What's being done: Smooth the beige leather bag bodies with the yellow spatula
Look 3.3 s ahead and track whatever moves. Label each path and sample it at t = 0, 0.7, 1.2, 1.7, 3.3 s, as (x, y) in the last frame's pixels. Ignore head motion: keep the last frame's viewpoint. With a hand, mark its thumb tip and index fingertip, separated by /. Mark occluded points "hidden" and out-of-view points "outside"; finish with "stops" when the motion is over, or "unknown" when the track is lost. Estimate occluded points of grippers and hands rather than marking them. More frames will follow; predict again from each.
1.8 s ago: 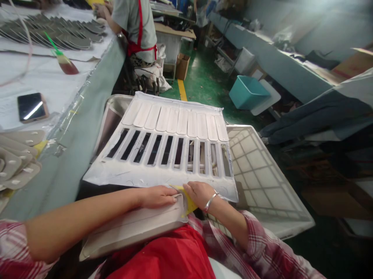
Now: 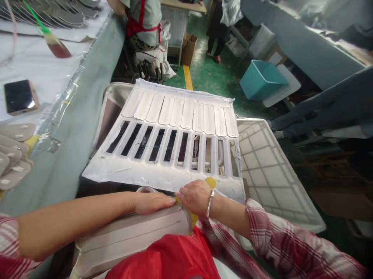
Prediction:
beige leather bag body: (133, 235) (135, 238) (139, 235) (143, 237) (134, 237)
yellow spatula: (194, 198) (195, 197) (196, 192) (205, 205) (205, 250)
left hand: (176, 201)/(178, 211) (178, 206)/(180, 208) (181, 206)/(180, 206) (186, 209)/(186, 207) (182, 231)/(187, 197)
right hand: (176, 193)/(183, 197) (176, 196)/(183, 198) (172, 197)/(181, 192) (182, 199)/(189, 199) (194, 238)/(197, 225)

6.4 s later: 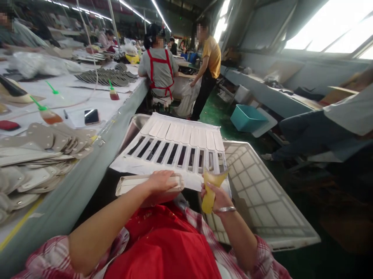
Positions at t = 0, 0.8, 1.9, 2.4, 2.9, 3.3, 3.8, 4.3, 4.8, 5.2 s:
beige leather bag body: (149, 186) (149, 186) (148, 184) (147, 188) (148, 187) (145, 188) (144, 183) (135, 176) (147, 177) (149, 177)
yellow spatula: (211, 190) (188, 168) (188, 159) (190, 173) (174, 174) (161, 175) (130, 167) (119, 165) (124, 163) (122, 163)
left hand: (176, 183)/(174, 174) (177, 186)/(178, 173) (178, 190)/(179, 173) (175, 190)/(176, 173) (174, 193)/(173, 173) (99, 184)/(111, 179) (116, 178)/(125, 173) (106, 177)/(121, 174) (115, 172)/(128, 181) (116, 174)/(128, 183)
right hand: (205, 183)/(204, 181) (183, 162)/(182, 164) (182, 156)/(181, 159) (185, 166)/(185, 168) unknown

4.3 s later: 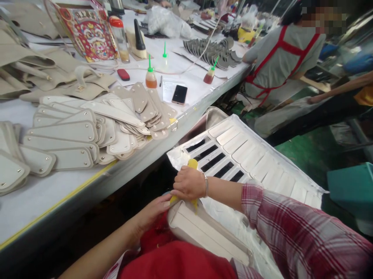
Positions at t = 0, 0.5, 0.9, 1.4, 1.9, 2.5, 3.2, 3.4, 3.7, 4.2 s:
beige leather bag body: (207, 234) (215, 236) (215, 234) (219, 229) (213, 242) (208, 251) (210, 258) (210, 264) (215, 265) (209, 265)
yellow spatula: (188, 186) (192, 182) (189, 180) (205, 199) (237, 242) outside outside outside outside (160, 267)
left hand: (174, 205)/(184, 198) (182, 195)/(185, 208) (180, 194)/(183, 208) (197, 197)/(192, 207) (184, 186)/(197, 205) (186, 213)/(193, 214) (179, 207)/(185, 204) (177, 209)/(185, 203) (177, 199)/(192, 204) (165, 197)/(188, 204)
right hand: (171, 194)/(180, 190) (176, 196)/(181, 192) (178, 196)/(180, 192) (187, 196)/(190, 197) (229, 219)/(225, 228) outside outside outside outside/(183, 276) (171, 251)/(167, 255)

